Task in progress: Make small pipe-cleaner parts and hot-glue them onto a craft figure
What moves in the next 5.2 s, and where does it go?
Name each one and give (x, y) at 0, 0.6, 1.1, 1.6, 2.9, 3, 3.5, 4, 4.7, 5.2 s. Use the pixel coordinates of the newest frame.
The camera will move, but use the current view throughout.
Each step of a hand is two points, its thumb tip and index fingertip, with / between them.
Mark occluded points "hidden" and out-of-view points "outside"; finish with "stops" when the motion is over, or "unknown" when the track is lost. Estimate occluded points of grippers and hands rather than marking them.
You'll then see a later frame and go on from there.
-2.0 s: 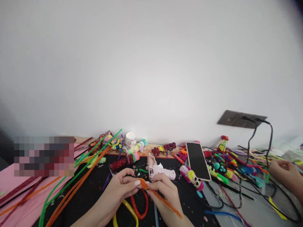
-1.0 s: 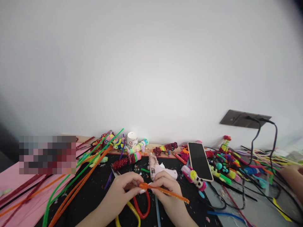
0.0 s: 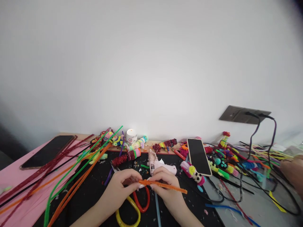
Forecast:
short folded orange pipe cleaner: (162, 185) (163, 186) (163, 186) (163, 187) (163, 185) (163, 185) (163, 186) (161, 179) (158, 176) (158, 176)
right hand: (149, 184)/(149, 184) (148, 184)/(148, 185) (148, 185)/(148, 185) (146, 186)/(147, 186) (150, 183)/(152, 186) (150, 184)/(152, 186) (149, 184)/(151, 186) (155, 176)/(153, 177) (154, 174)/(153, 175) (150, 178)/(150, 178)

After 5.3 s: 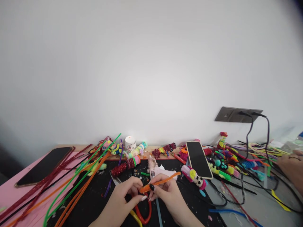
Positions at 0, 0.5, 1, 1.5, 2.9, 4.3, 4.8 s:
short folded orange pipe cleaner: (160, 182) (161, 184) (160, 181) (157, 180) (147, 196) (140, 195) (136, 194)
left hand: (143, 195)/(143, 191) (143, 188)/(141, 184) (141, 187)/(141, 184) (143, 193)/(142, 193) (145, 207)/(150, 209) (145, 193)/(138, 213) (144, 193)/(137, 209)
right hand: (151, 185)/(151, 184) (151, 187)/(151, 183) (152, 186)/(151, 181) (154, 181)/(153, 186) (151, 206)/(153, 217) (145, 210)/(147, 211) (145, 204)/(149, 209)

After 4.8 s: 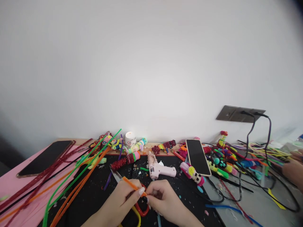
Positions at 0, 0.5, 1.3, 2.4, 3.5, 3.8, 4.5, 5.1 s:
short folded orange pipe cleaner: (135, 188) (134, 187) (135, 186) (139, 181) (154, 186) (153, 187) (152, 180) (144, 165)
left hand: (143, 187)/(136, 203) (142, 185)/(134, 201) (141, 183)/(134, 202) (144, 189)/(143, 178) (144, 181)/(139, 180) (143, 178)/(140, 175) (144, 181)/(141, 180) (139, 173)/(137, 171)
right hand: (143, 198)/(147, 203) (143, 193)/(145, 202) (147, 193)/(148, 202) (148, 184)/(147, 197) (154, 185)/(149, 186) (152, 188)/(147, 188) (153, 182)/(153, 181) (164, 176)/(159, 160)

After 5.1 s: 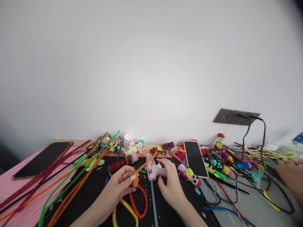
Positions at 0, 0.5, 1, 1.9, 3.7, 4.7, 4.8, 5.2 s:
short folded orange pipe cleaner: (142, 167) (137, 158) (138, 159) (137, 159) (139, 160) (140, 161) (140, 161) (136, 158)
left hand: (137, 175)/(135, 173) (132, 170)/(131, 167) (131, 170)/(131, 166) (132, 169)/(130, 166) (132, 170)/(130, 167) (132, 172)/(131, 168) (132, 172)/(131, 169) (131, 169)/(128, 164)
right hand: (162, 178)/(157, 162) (160, 177)/(156, 167) (154, 182)/(150, 179) (153, 181)/(149, 175) (153, 180)/(150, 174) (153, 181)/(151, 175) (154, 180)/(151, 174) (152, 182)/(148, 174)

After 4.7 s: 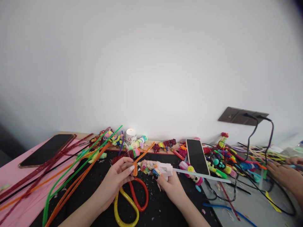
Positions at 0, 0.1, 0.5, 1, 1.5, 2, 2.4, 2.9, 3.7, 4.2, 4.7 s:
short folded orange pipe cleaner: (142, 156) (142, 156) (138, 152) (142, 154) (134, 148) (139, 152) (145, 174) (142, 171) (142, 175) stops
left hand: (134, 166)/(133, 162) (135, 166)/(133, 163) (133, 163)/(130, 159) (134, 164)/(133, 161) (130, 161)/(128, 156) (134, 164)/(132, 161) (140, 178)/(141, 176) (136, 169)/(137, 165) (138, 171)/(139, 168) (139, 171)/(138, 168) (140, 173)/(137, 174)
right hand: (155, 176)/(152, 170) (155, 176)/(152, 170) (154, 177)/(150, 169) (154, 175)/(150, 168) (154, 178)/(150, 171) (163, 172)/(160, 156) (162, 173)/(155, 167) (152, 179)/(145, 175) (150, 181)/(143, 182) (150, 181)/(145, 181) (150, 179)/(149, 182)

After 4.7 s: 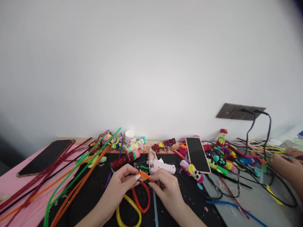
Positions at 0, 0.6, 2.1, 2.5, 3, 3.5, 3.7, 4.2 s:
short folded orange pipe cleaner: (144, 175) (146, 177) (147, 179) stops
left hand: (140, 175)/(138, 176) (142, 179)/(138, 179) (143, 180)/(137, 181) (141, 180)/(142, 176) (142, 181)/(143, 183) (143, 183)/(144, 182) (142, 183)/(144, 183) (143, 182)/(141, 188)

